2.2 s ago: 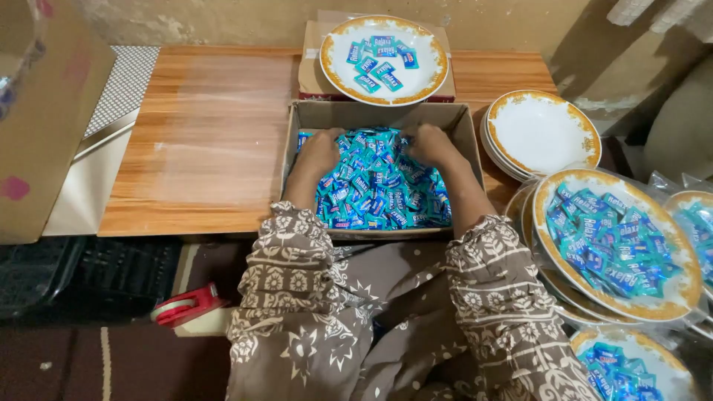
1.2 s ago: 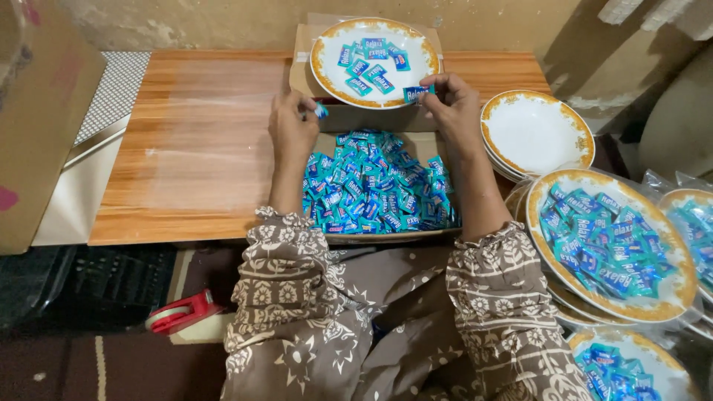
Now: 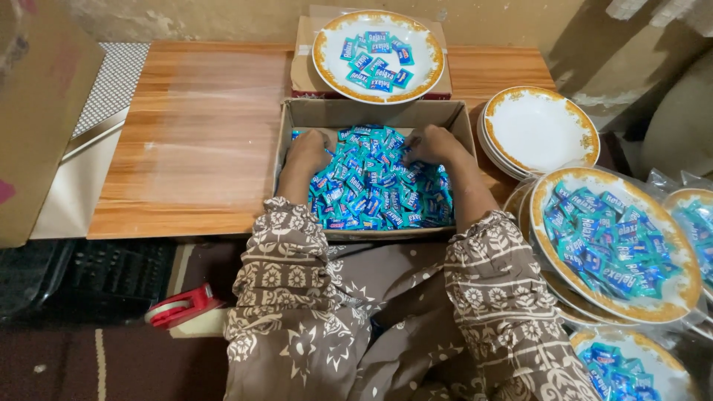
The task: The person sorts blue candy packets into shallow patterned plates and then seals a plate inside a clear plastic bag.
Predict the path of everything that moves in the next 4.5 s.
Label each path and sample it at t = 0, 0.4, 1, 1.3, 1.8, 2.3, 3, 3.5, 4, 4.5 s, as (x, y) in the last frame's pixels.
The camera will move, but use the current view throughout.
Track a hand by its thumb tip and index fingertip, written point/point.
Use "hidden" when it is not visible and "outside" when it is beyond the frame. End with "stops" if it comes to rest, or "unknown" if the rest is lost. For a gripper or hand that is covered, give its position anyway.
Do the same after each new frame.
blue candy packet: hidden (323, 135) (346, 78) (351, 73) (351, 73) (351, 73) hidden hidden hidden hidden
blue candy packet: hidden (411, 140) (415, 78) (392, 88) (392, 88) (392, 88) hidden hidden hidden hidden
blue candy packet: hidden hidden hidden hidden hidden (335, 146) (360, 83) (362, 81) hidden hidden
blue candy packet: hidden hidden hidden hidden hidden (412, 140) (395, 88) (393, 85) hidden hidden
left hand: (323, 156)/(328, 150) (313, 136)/(321, 131) (337, 95)/(344, 77) (340, 102)/(349, 78) (324, 150)/(321, 132) (326, 157)/(343, 150) (349, 98)/(359, 85) (311, 114)/(324, 107) (321, 157)/(336, 139) (325, 163)/(330, 160)
right hand: (406, 162)/(407, 147) (410, 160)/(410, 144) (417, 86)/(414, 76) (424, 90)/(416, 79) (419, 171)/(416, 150) (408, 156)/(399, 150) (407, 95)/(400, 86) (427, 102)/(418, 105) (411, 171)/(406, 157) (403, 147)/(397, 141)

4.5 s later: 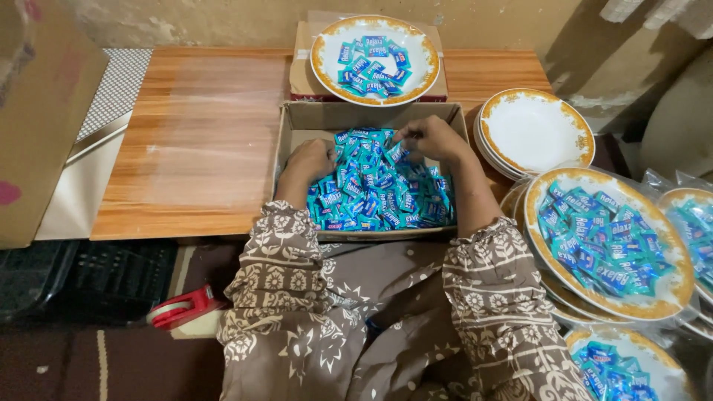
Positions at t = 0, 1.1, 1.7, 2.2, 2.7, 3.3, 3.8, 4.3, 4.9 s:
blue candy packet: hidden hidden hidden (338, 163) (330, 127) (348, 91) hidden hidden hidden
blue candy packet: hidden hidden hidden (411, 155) (409, 129) (404, 94) (398, 93) (398, 93) hidden
left hand: (325, 164)/(330, 161) (329, 120)/(338, 112) (328, 135)/(333, 131) (336, 171)/(339, 161) (326, 136)/(322, 131) (335, 110)/(350, 89) (316, 163)/(326, 150) (317, 174)/(321, 166) (352, 91)/(359, 83)
right hand: (402, 148)/(396, 142) (375, 90)/(366, 87) (395, 73)/(385, 71) (412, 167)/(408, 153) (422, 124)/(417, 119) (416, 102)/(406, 96) (404, 158)/(404, 154) (412, 176)/(410, 162) (411, 88)/(406, 75)

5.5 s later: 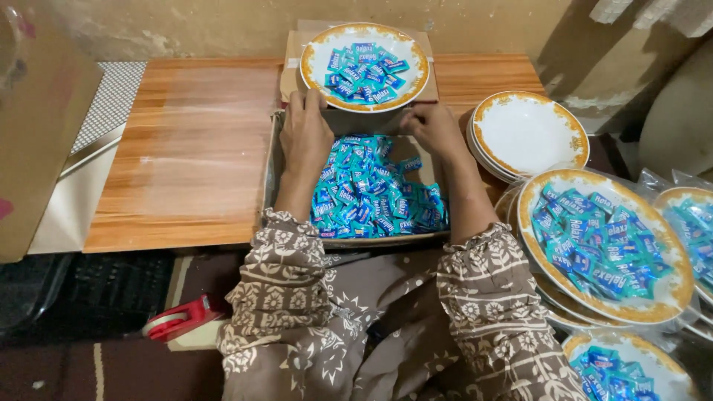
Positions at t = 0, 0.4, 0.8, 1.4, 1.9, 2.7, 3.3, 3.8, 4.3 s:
blue candy packet: hidden (328, 169) (317, 126) (344, 97) hidden hidden hidden hidden hidden
blue candy packet: hidden (397, 164) (393, 140) (376, 97) hidden hidden hidden hidden hidden
left hand: (317, 118)/(323, 108) (321, 177)/(327, 167) (306, 130)/(310, 121) (340, 101)/(346, 94) (315, 123)/(320, 116) (335, 159)/(346, 149) (337, 151)/(338, 148) (339, 100)/(342, 79) (320, 163)/(337, 150)
right hand: (410, 121)/(403, 125) (409, 174)/(406, 166) (400, 142)/(401, 134) (387, 102)/(378, 101) (348, 91)/(346, 86) (383, 143)/(375, 149) (383, 155)/(387, 149) (396, 95)/(390, 82) (391, 159)/(385, 154)

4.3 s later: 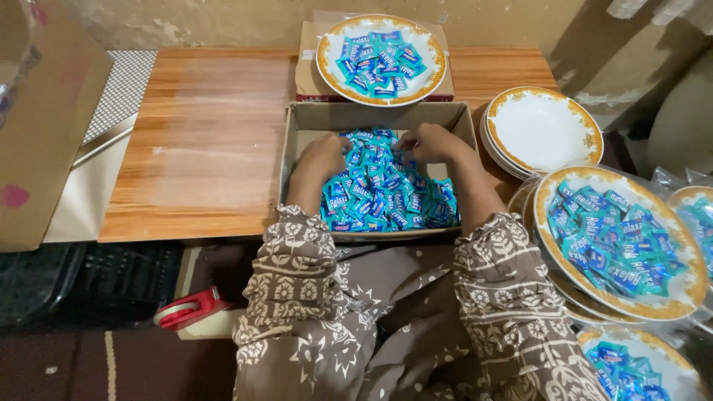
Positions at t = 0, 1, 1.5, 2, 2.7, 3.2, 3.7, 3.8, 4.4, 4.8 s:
blue candy packet: hidden hidden hidden (391, 146) (410, 89) hidden hidden hidden hidden hidden
left hand: (334, 159)/(351, 145) (351, 97)/(356, 90) (342, 92)/(341, 70) (342, 161)/(349, 144) (332, 92)/(336, 84) (336, 93)/(347, 75) (322, 113)/(330, 107) (327, 118)/(334, 113) (346, 148)/(355, 137) (325, 125)/(324, 119)
right hand: (407, 157)/(400, 151) (409, 98)/(402, 89) (420, 94)/(406, 83) (392, 160)/(387, 152) (423, 94)/(422, 85) (394, 91)/(387, 85) (397, 72)/(381, 73) (401, 76)/(393, 85) (389, 155)/(404, 152) (408, 151)/(407, 139)

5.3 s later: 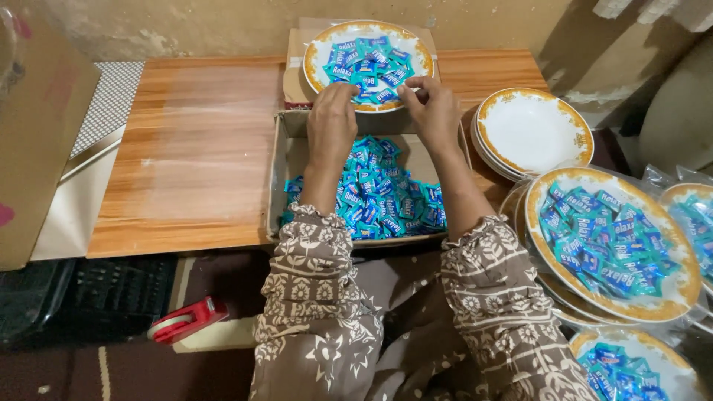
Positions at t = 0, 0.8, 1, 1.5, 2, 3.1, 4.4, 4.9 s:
blue candy packet: hidden hidden (394, 140) (402, 89) hidden hidden hidden hidden
left hand: (348, 101)/(356, 91) (333, 166)/(333, 151) (332, 165)/(333, 151) (328, 94)/(336, 79) (324, 108)/(332, 88) (350, 167)/(354, 161) (346, 175)/(340, 157) (347, 187)/(344, 157)
right hand: (403, 90)/(408, 87) (388, 154)/(387, 142) (395, 143)/(402, 146) (408, 97)/(405, 83) (375, 99)/(372, 103) (402, 181)/(393, 173) (394, 162)/(393, 157) (388, 180)/(388, 147)

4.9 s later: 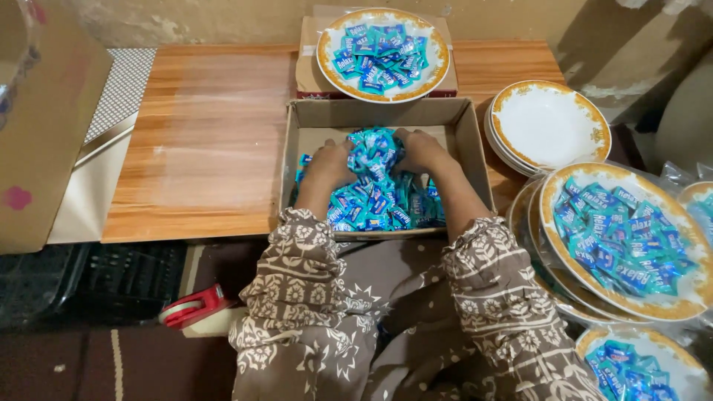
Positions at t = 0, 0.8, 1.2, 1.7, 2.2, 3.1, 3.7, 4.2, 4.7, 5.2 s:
blue candy packet: hidden (324, 136) (341, 82) (367, 78) (367, 78) hidden hidden hidden hidden hidden
blue candy packet: hidden (403, 130) (408, 94) (394, 83) (394, 83) hidden hidden hidden hidden hidden
left hand: (354, 179)/(352, 149) (323, 145)/(334, 135) (340, 84)/(336, 75) (330, 108)/(336, 110) (339, 167)/(351, 153) (354, 96)/(362, 86) (348, 156)/(342, 137) (337, 143)/(340, 138) (344, 76)/(354, 67) (374, 89)/(372, 81)
right hand: (396, 173)/(396, 140) (403, 139)/(402, 121) (413, 88)/(420, 76) (427, 101)/(419, 101) (391, 159)/(393, 144) (410, 98)/(401, 91) (391, 155)/(384, 141) (396, 142)/(396, 133) (421, 78)/(423, 68) (409, 88)/(402, 79)

